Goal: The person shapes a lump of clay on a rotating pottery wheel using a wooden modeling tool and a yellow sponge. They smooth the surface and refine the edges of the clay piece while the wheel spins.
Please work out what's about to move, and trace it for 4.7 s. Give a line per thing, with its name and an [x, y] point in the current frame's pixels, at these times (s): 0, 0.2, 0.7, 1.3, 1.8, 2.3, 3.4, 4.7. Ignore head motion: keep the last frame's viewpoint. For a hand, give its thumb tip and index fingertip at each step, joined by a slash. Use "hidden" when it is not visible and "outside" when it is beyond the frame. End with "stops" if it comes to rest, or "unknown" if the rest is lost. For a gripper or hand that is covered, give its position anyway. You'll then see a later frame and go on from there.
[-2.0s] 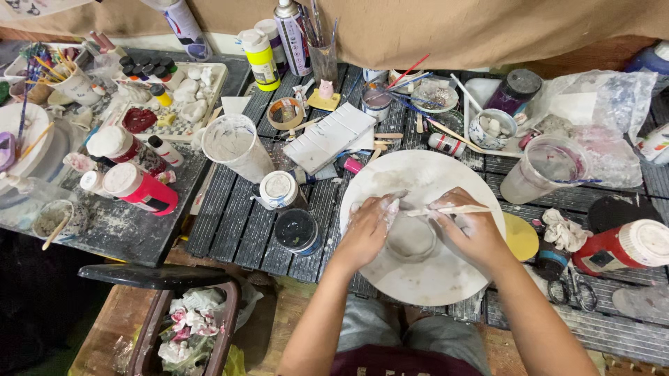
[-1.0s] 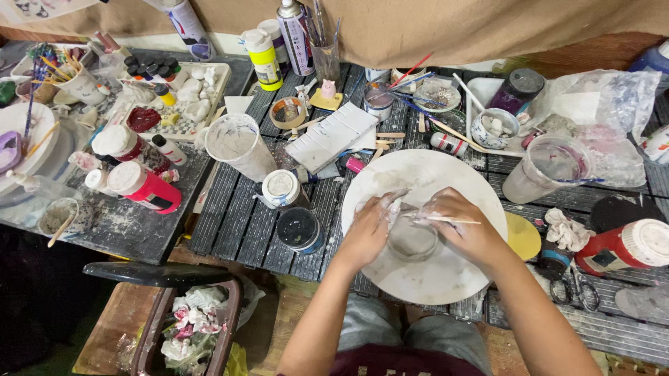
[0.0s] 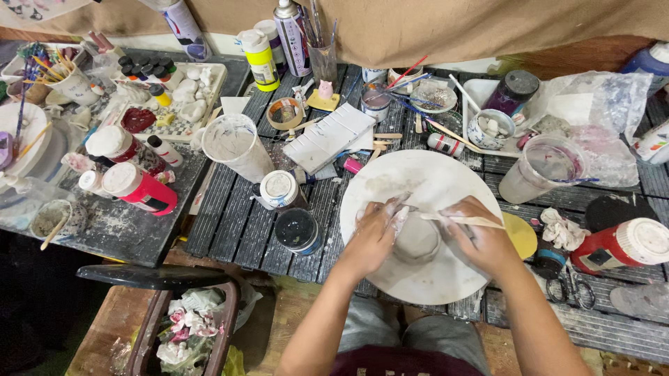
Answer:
wooden modeling tool: [460, 219] [460, 224] [462, 223] [448, 205] [455, 187] [488, 175] [519, 263] [519, 239]
round gray clay dish: [414, 238] [415, 237] [415, 238] [409, 236] [409, 236] [412, 235] [445, 221] [448, 222]
left hand: [405, 216]/[409, 194] [410, 212]/[418, 191] [403, 210]/[411, 193] [375, 204]/[372, 188] [373, 227]/[375, 204] [383, 238]/[378, 206] [408, 239]/[414, 211] [435, 233]/[439, 188]
right hand: [446, 223]/[443, 212] [444, 227]/[440, 219] [448, 227]/[446, 218] [438, 213]/[427, 203] [445, 194]/[437, 186] [483, 184]/[495, 161] [512, 263]/[514, 256] [518, 245]/[515, 237]

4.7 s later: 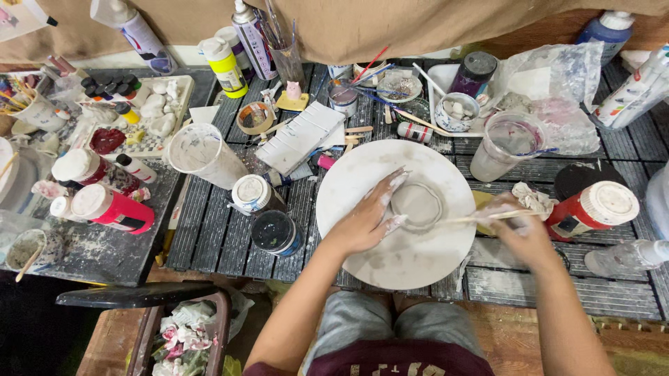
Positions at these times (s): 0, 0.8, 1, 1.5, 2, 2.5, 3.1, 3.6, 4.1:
wooden modeling tool: [489, 216] [442, 250] [449, 243] [490, 212] [462, 241] [456, 241] [462, 211] [475, 267] [478, 188]
left hand: [404, 219]/[404, 174] [389, 216]/[373, 174] [386, 216]/[373, 176] [382, 208]/[383, 171] [380, 207]/[385, 169] [385, 198]/[391, 166] [382, 196]/[387, 167] [383, 206]/[384, 177] [415, 173]/[413, 156]
right hand: [489, 222]/[485, 215] [437, 259]/[437, 252] [450, 247]/[450, 242] [491, 219]/[485, 210] [467, 250]/[459, 242] [458, 246]/[452, 244] [471, 222]/[471, 211] [473, 266]/[473, 256] [472, 189]/[470, 187]

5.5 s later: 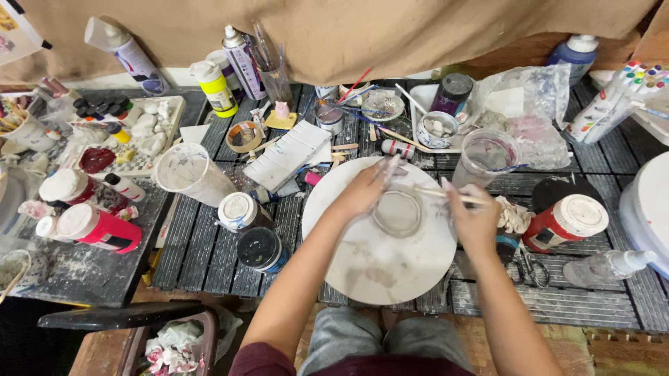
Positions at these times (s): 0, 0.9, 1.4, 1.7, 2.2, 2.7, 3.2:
wooden modeling tool: [450, 195] [453, 238] [453, 245] [478, 243] [425, 189] [421, 179] [421, 184]
round gray clay dish: [396, 212] [395, 209] [396, 208] [390, 201] stops
left hand: [388, 169]/[400, 172] [383, 160]/[397, 166] [381, 164]/[393, 169] [366, 164]/[381, 168] [362, 168]/[376, 166] [364, 168]/[373, 167] [366, 172]/[370, 168]
right hand: [450, 190]/[450, 202] [451, 231]/[447, 245] [454, 234]/[452, 251] [475, 235]/[471, 236] [425, 197]/[419, 185] [418, 184]/[415, 177] [416, 190]/[413, 183]

